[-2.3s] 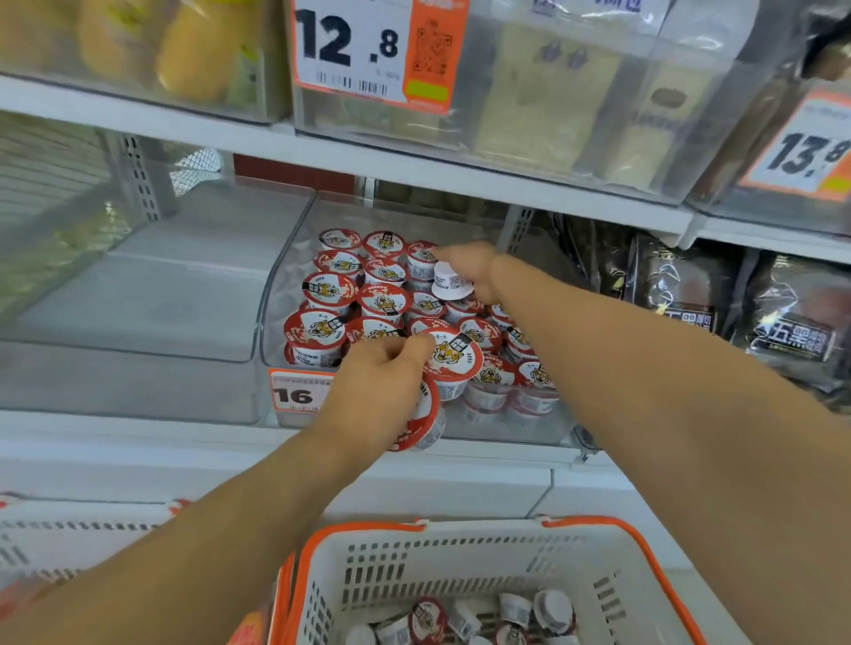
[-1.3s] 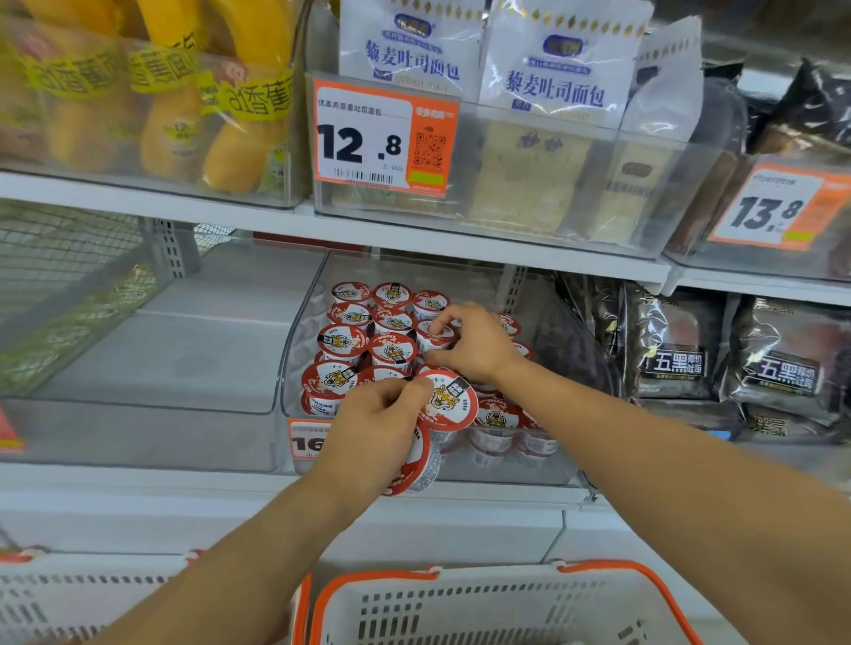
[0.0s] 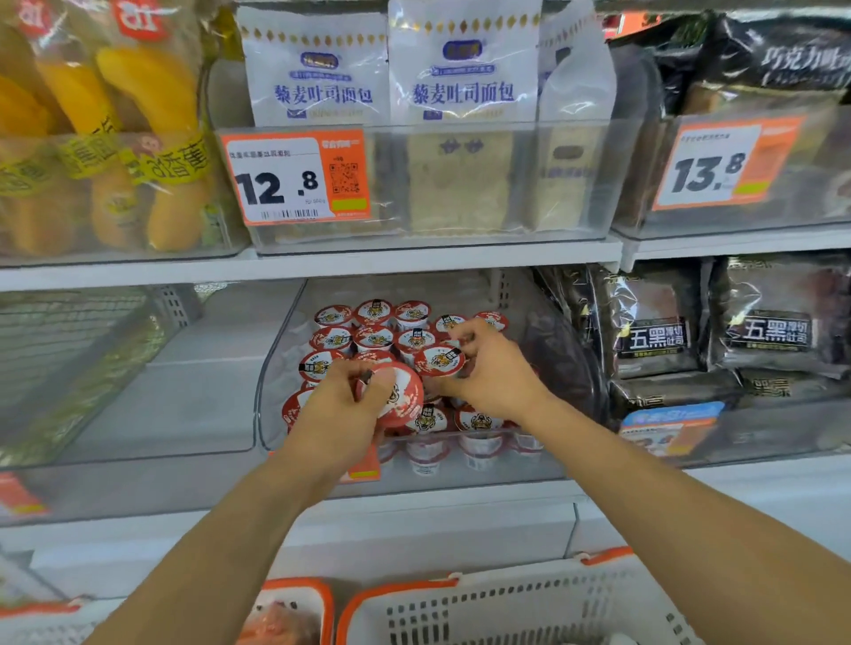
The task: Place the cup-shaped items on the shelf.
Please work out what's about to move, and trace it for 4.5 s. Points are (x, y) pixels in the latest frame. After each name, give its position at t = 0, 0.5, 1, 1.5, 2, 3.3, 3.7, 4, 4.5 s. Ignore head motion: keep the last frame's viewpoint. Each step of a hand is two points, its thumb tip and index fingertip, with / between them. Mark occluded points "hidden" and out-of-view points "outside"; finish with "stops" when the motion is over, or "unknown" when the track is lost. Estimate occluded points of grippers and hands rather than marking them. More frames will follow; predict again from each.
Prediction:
red-lidded white cup: (439, 362) (421, 366) stops
red-lidded white cup: (394, 394) (420, 402) (418, 404) (424, 410) stops
left hand: (388, 362)/(379, 362) (417, 369)/(405, 381) (373, 410)/(377, 378) (377, 395)/(378, 360) (380, 384)/(373, 358) outside outside outside outside
right hand: (420, 384)/(447, 334) (441, 380)/(428, 357) (417, 420)/(416, 392) (420, 402)/(398, 376) (429, 394)/(409, 365) outside outside outside outside

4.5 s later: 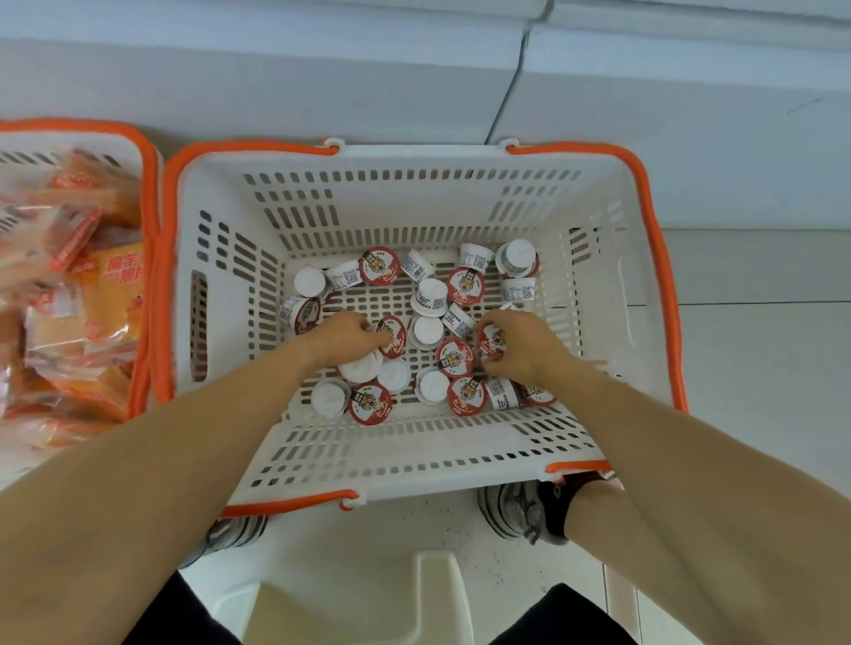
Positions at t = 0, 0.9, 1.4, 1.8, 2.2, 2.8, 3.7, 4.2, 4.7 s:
red-lidded white cup: (390, 335) outside hidden hidden hidden hidden hidden hidden hidden
red-lidded white cup: (360, 364) (49, 12) hidden hidden outside outside hidden hidden hidden
red-lidded white cup: (491, 340) outside outside outside stops
red-lidded white cup: (507, 310) outside outside outside outside outside outside outside outside
left hand: (389, 336)/(366, 345) outside unknown
right hand: (486, 369)/(480, 333) outside outside outside outside outside outside outside outside

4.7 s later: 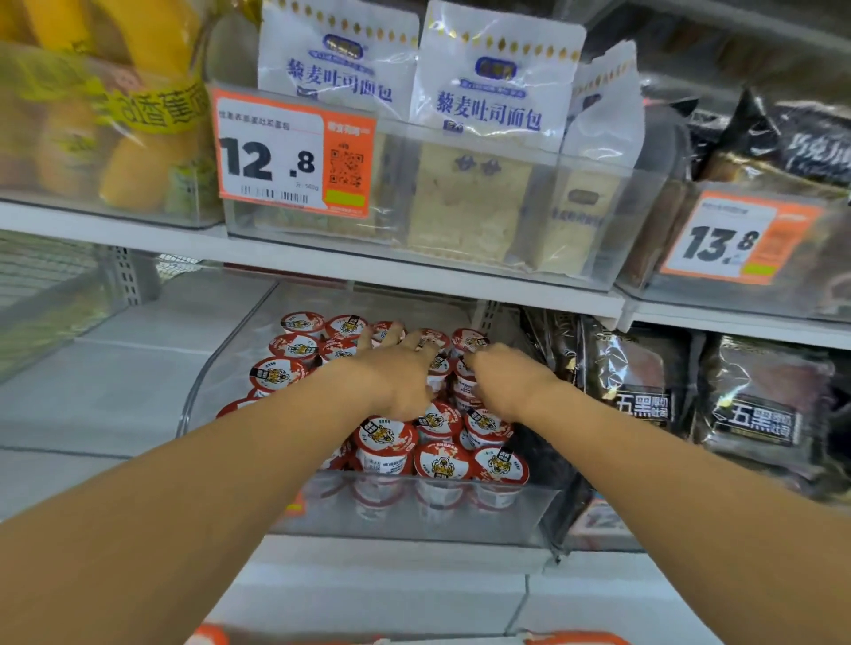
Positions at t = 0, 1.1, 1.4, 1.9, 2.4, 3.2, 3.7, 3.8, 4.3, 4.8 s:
red-lidded white cup: outside outside outside outside outside outside (437, 496) (417, 462) (398, 450) (373, 423)
red-lidded white cup: hidden hidden outside outside outside outside outside (365, 607) (334, 552) (322, 511)
red-lidded white cup: outside outside outside outside outside outside (582, 542) (542, 438) (442, 404) (437, 401)
red-lidded white cup: hidden outside outside outside outside outside (661, 635) (610, 525) (490, 437) (447, 458)
left hand: (432, 384)/(435, 335) outside outside outside outside outside (434, 487)/(436, 495) (417, 454)/(415, 459) (386, 437)/(394, 455) (366, 412)/(364, 424)
right hand: (488, 386)/(478, 378) outside outside outside outside outside (571, 534)/(562, 591) (532, 442)/(532, 487) (444, 404)/(470, 413) (439, 437)/(442, 430)

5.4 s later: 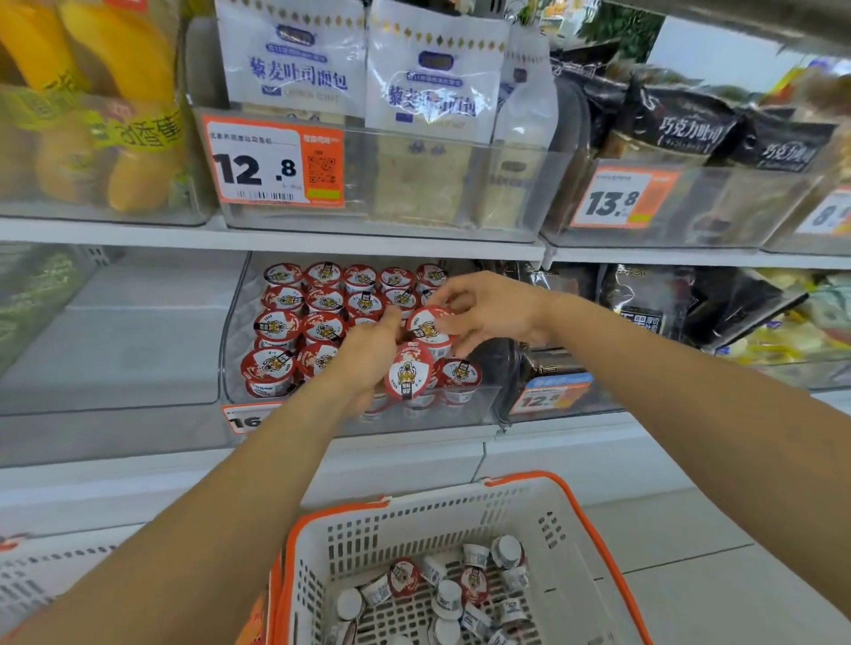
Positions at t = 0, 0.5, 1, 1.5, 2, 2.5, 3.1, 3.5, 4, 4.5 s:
red-lidded white cup: (428, 328) (448, 329) (464, 338) (447, 323) (447, 323) (447, 323) hidden hidden hidden hidden
red-lidded white cup: (410, 374) (399, 353) (428, 361) (432, 366) (432, 366) (432, 366) hidden hidden hidden hidden
left hand: (399, 304)/(417, 332) (398, 317)/(395, 332) (424, 327)/(412, 304) (424, 358)/(419, 323) (427, 335)/(412, 317) (416, 636)/(408, 613) outside outside outside outside
right hand: (434, 328)/(428, 315) (460, 317)/(433, 298) (460, 359)/(445, 321) (451, 363)/(439, 328) (453, 363)/(446, 326) (507, 623)/(501, 579) outside outside outside outside

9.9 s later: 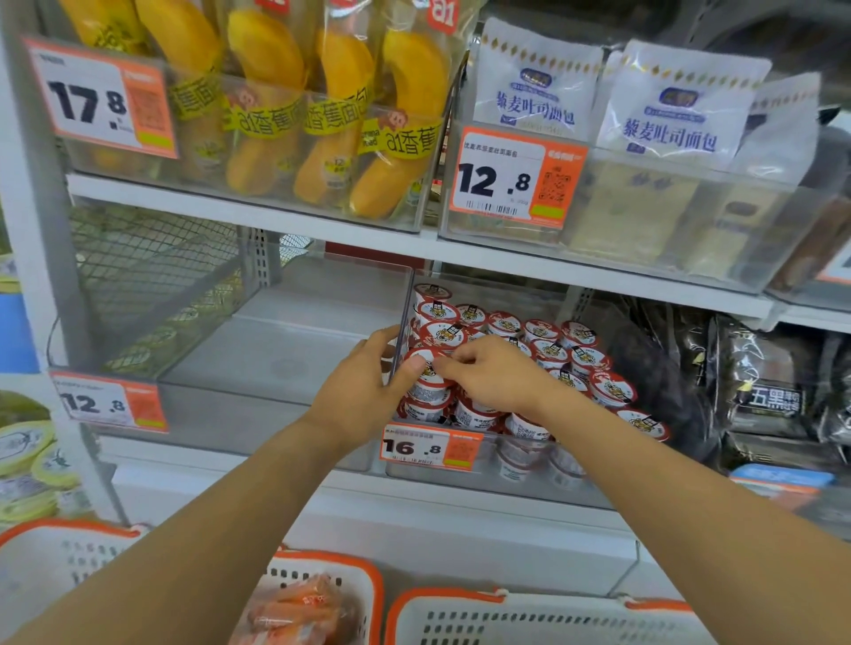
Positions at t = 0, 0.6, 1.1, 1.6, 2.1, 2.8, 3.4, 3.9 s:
left hand: (427, 352)/(404, 319) (420, 348)/(403, 318) (467, 438)/(476, 425) outside outside outside outside outside
right hand: (432, 356)/(468, 382) (437, 357)/(453, 383) (548, 426)/(554, 439) outside outside outside outside outside

